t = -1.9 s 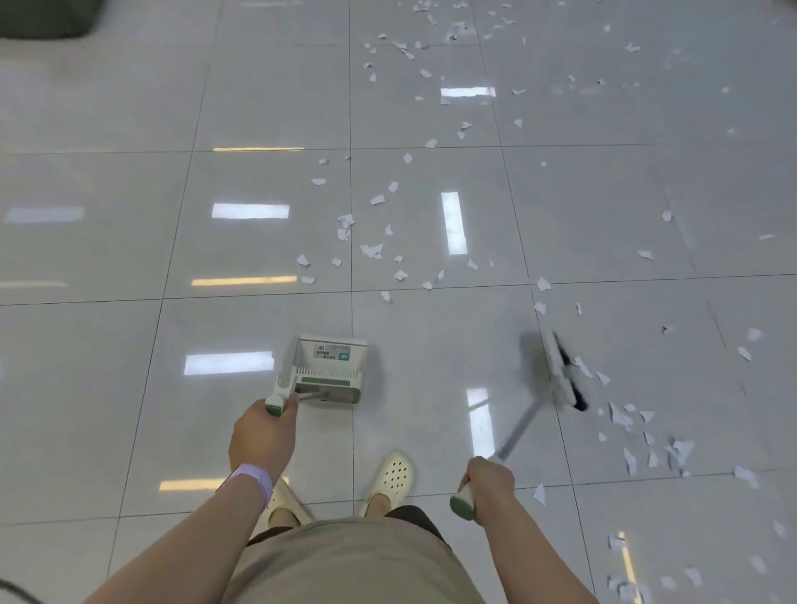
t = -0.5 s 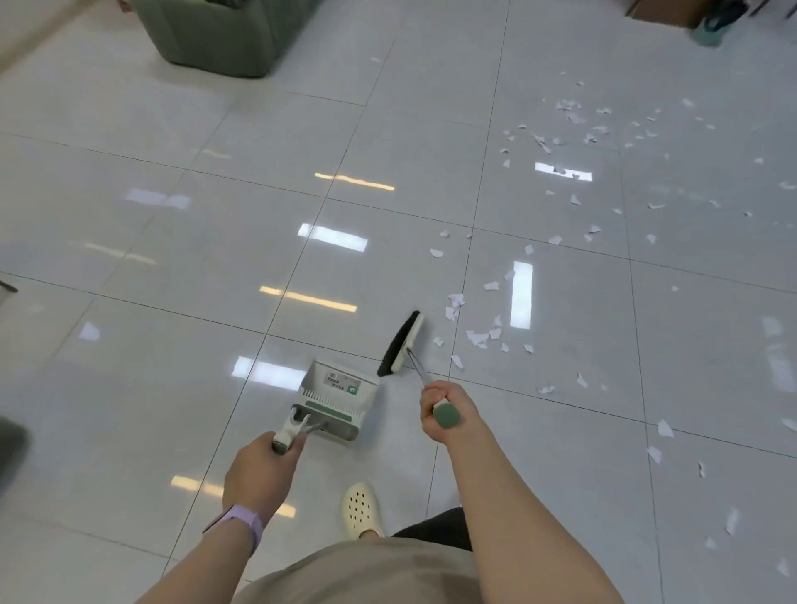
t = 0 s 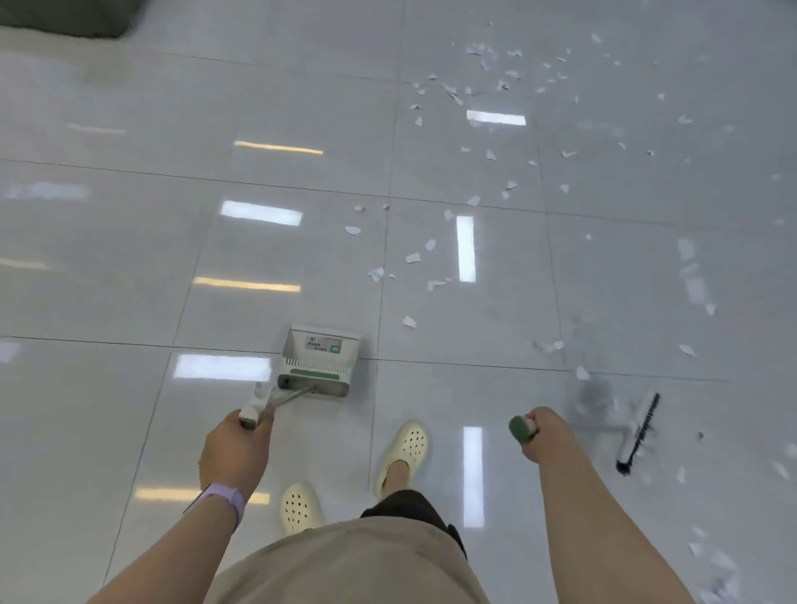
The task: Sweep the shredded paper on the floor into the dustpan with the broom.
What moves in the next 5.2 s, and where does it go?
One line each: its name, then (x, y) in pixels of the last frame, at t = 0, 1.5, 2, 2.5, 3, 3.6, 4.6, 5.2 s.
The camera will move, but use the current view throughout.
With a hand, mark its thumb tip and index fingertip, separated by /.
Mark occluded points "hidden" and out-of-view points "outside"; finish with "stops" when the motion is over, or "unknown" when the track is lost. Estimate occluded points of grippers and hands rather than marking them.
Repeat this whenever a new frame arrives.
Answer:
broom with green-tipped handle: (633, 431) (611, 293) (513, 197) (292, 104) (408, 144) (616, 187) (204, 15) (257, 58)
white and green long-handled dustpan: (318, 362) (411, 297) (403, 243) (301, 195) (287, 156) (419, 159) (238, 86) (209, 97)
left hand: (268, 406)/(263, 436) (368, 311)/(361, 346) (356, 243)/(347, 265) (261, 201)/(249, 226) (271, 181)/(265, 208) (373, 165)/(366, 186) (226, 108)/(220, 130) (187, 112)/(178, 129)
right hand: (514, 410)/(523, 422) (566, 332)/(569, 328) (490, 252)/(494, 256) (316, 158)/(326, 155) (410, 188)/(417, 186) (553, 225)/(556, 218) (247, 76)/(252, 79) (294, 87)/(296, 100)

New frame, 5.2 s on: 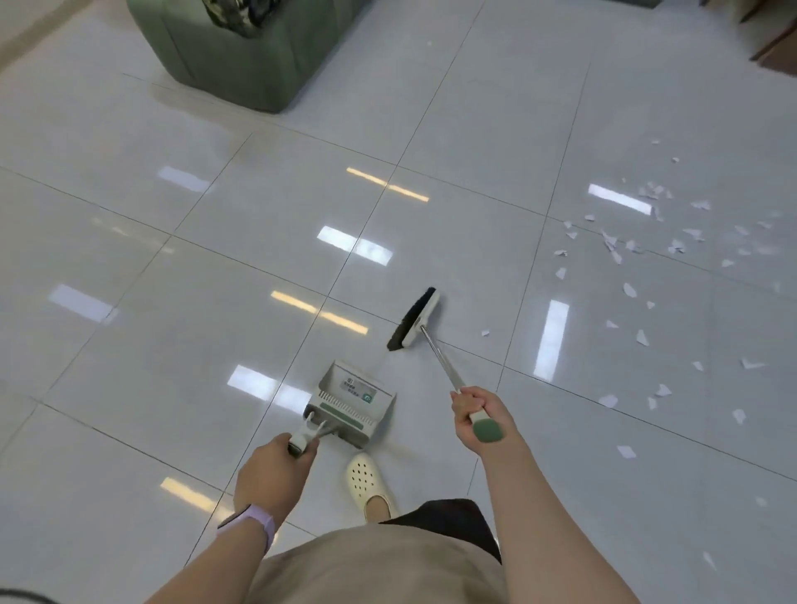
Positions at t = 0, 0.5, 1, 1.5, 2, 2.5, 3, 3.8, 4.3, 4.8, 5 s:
broom with green-tipped handle: (421, 325) (672, 410) outside (741, 243) (776, 295) outside (699, 97) outside outside outside outside
white and green long-handled dustpan: (349, 405) (492, 361) (671, 359) (704, 292) (676, 235) (681, 207) (643, 176) (765, 190) outside outside (779, 149)
left hand: (315, 437)/(297, 466) (443, 393)/(424, 417) (616, 355)/(595, 374) (661, 295)/(639, 311) (643, 230)/(623, 246) (632, 198)/(612, 213) (617, 179)/(599, 194) (738, 182)/(721, 196) outside/(792, 196) (776, 159)/(757, 173) (748, 141)/(735, 156)
right hand: (460, 394)/(455, 393) (654, 489)/(666, 496) (769, 501)/(779, 501) (725, 329)/(733, 332) outside/(791, 371) (783, 309)/outside (691, 175)/(702, 172) outside outside outside outside

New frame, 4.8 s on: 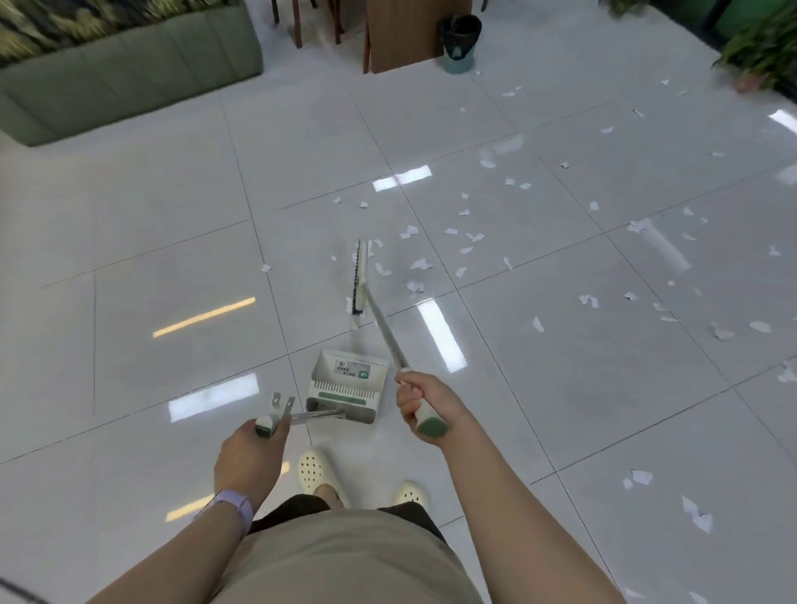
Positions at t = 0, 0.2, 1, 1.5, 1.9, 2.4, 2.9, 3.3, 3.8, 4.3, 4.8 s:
broom with green-tipped handle: (362, 284) (279, 289) (445, 263) (221, 190) (154, 181) (258, 155) (463, 149) (430, 109) (262, 59) (279, 76) (466, 77)
white and green long-handled dustpan: (346, 386) (294, 372) (247, 306) (216, 275) (172, 239) (212, 203) (323, 162) (351, 148) (266, 118) (234, 99) (361, 79)
left hand: (285, 412)/(277, 445) (246, 406)/(243, 437) (198, 331)/(192, 359) (173, 295)/(169, 322) (140, 265)/(138, 290) (189, 224)/(184, 245) (280, 170)/(269, 193) (301, 150)/(289, 172) (241, 122)/(228, 139) (226, 108)/(214, 118) (337, 78)/(324, 91)
right hand: (396, 379)/(397, 381) (327, 358)/(332, 356) (405, 317)/(409, 311) (265, 265)/(271, 263) (193, 212)/(201, 208) (278, 173)/(287, 173) (433, 188)/(434, 186) (416, 168)/(420, 165) (284, 108)/(290, 102) (298, 99)/(307, 99) (454, 109)/(459, 108)

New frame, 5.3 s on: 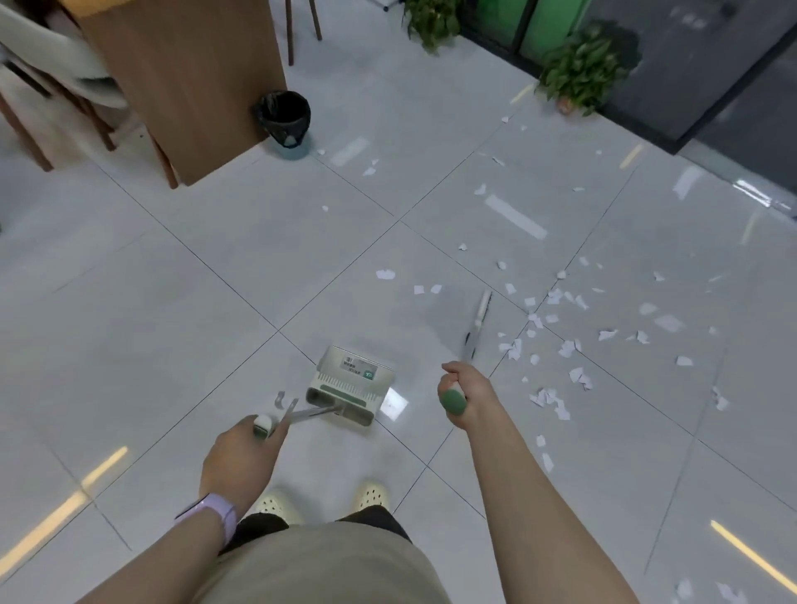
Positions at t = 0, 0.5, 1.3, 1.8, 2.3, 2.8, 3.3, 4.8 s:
broom with green-tipped handle: (477, 328) (276, 237) (250, 202) (449, 183) (442, 109) (273, 34) (267, 59) outside
white and green long-handled dustpan: (350, 386) (270, 302) (207, 251) (330, 193) (360, 150) (297, 112) (270, 79) (349, 22)
left hand: (287, 412)/(271, 445) (234, 322)/(227, 349) (210, 261)/(209, 280) (306, 197)/(298, 219) (322, 152)/(317, 174) (281, 112)/(278, 127) (266, 89)/(255, 94) (323, 19)/(320, 35)
right hand: (440, 372)/(447, 370) (310, 311)/(318, 306) (292, 231)/(300, 235) (446, 233)/(452, 228) (423, 153)/(433, 154) (337, 77)/(338, 93) (311, 84)/(317, 99) (392, 12)/(404, 8)

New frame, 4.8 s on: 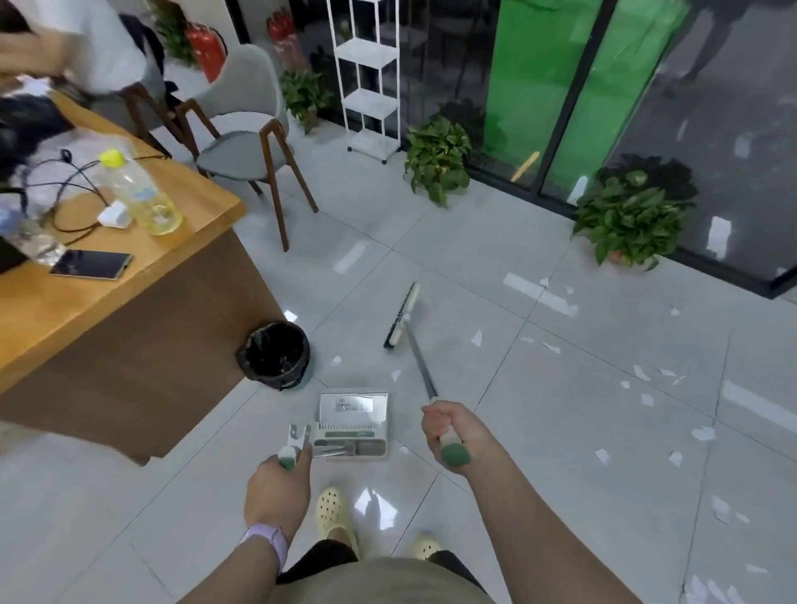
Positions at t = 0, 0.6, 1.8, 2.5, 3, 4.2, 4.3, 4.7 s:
broom with green-tipped handle: (405, 319) (286, 322) (391, 346) (643, 464) (608, 463) (485, 229) (508, 237) (669, 276)
white and green long-handled dustpan: (351, 425) (272, 384) (360, 347) (442, 423) (543, 444) (447, 267) (454, 264) (537, 251)
left hand: (306, 444)/(302, 479) (247, 405)/(230, 433) (335, 361)/(326, 386) (422, 418)/(409, 448) (499, 430)/(480, 454) (437, 270)/(426, 283) (445, 269)/(433, 285) (515, 255)/(506, 269)
right hand: (424, 415)/(445, 414) (322, 370)/(334, 373) (404, 447)/(418, 442) outside outside (508, 266)/(512, 275) (530, 279)/(536, 279) (677, 299)/(692, 295)

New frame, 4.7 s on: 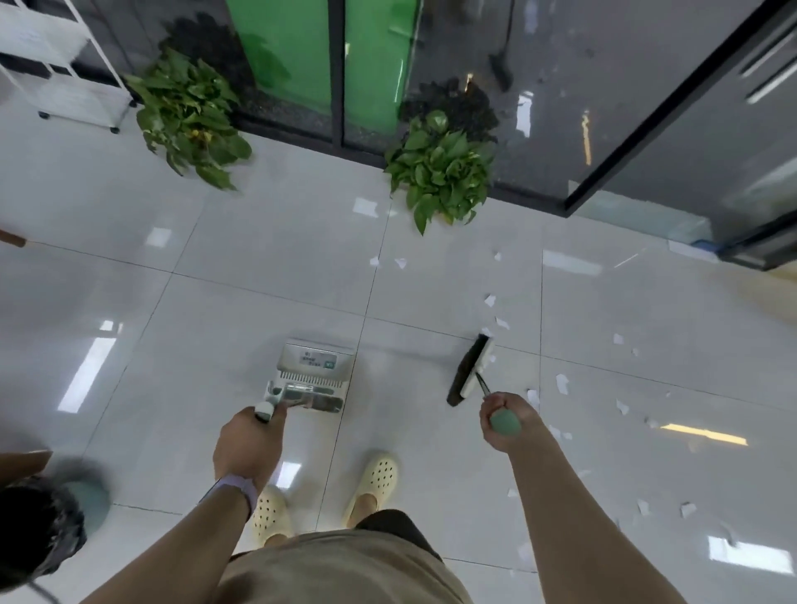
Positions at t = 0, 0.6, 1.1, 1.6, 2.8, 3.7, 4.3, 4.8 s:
broom with green-tipped handle: (474, 370) (477, 268) (345, 152) (501, 203) (643, 185) (612, 166) (533, 208) (685, 373)
white and green long-handled dustpan: (311, 377) (384, 301) (299, 212) (362, 182) (575, 183) (556, 181) (509, 188) (592, 298)
left hand: (280, 400)/(270, 433) (339, 321)/(334, 345) (279, 231)/(278, 257) (338, 183)/(329, 205) (538, 173)/(527, 185) (529, 162)/(516, 172) (523, 199)/(497, 210) (566, 268)/(552, 271)
right hand: (487, 401)/(500, 401) (459, 304)/(473, 301) (371, 226)/(381, 222) (477, 241)/(483, 240) (631, 224)/(640, 226) (594, 229)/(607, 222) (541, 283)/(535, 282) (617, 400)/(621, 396)

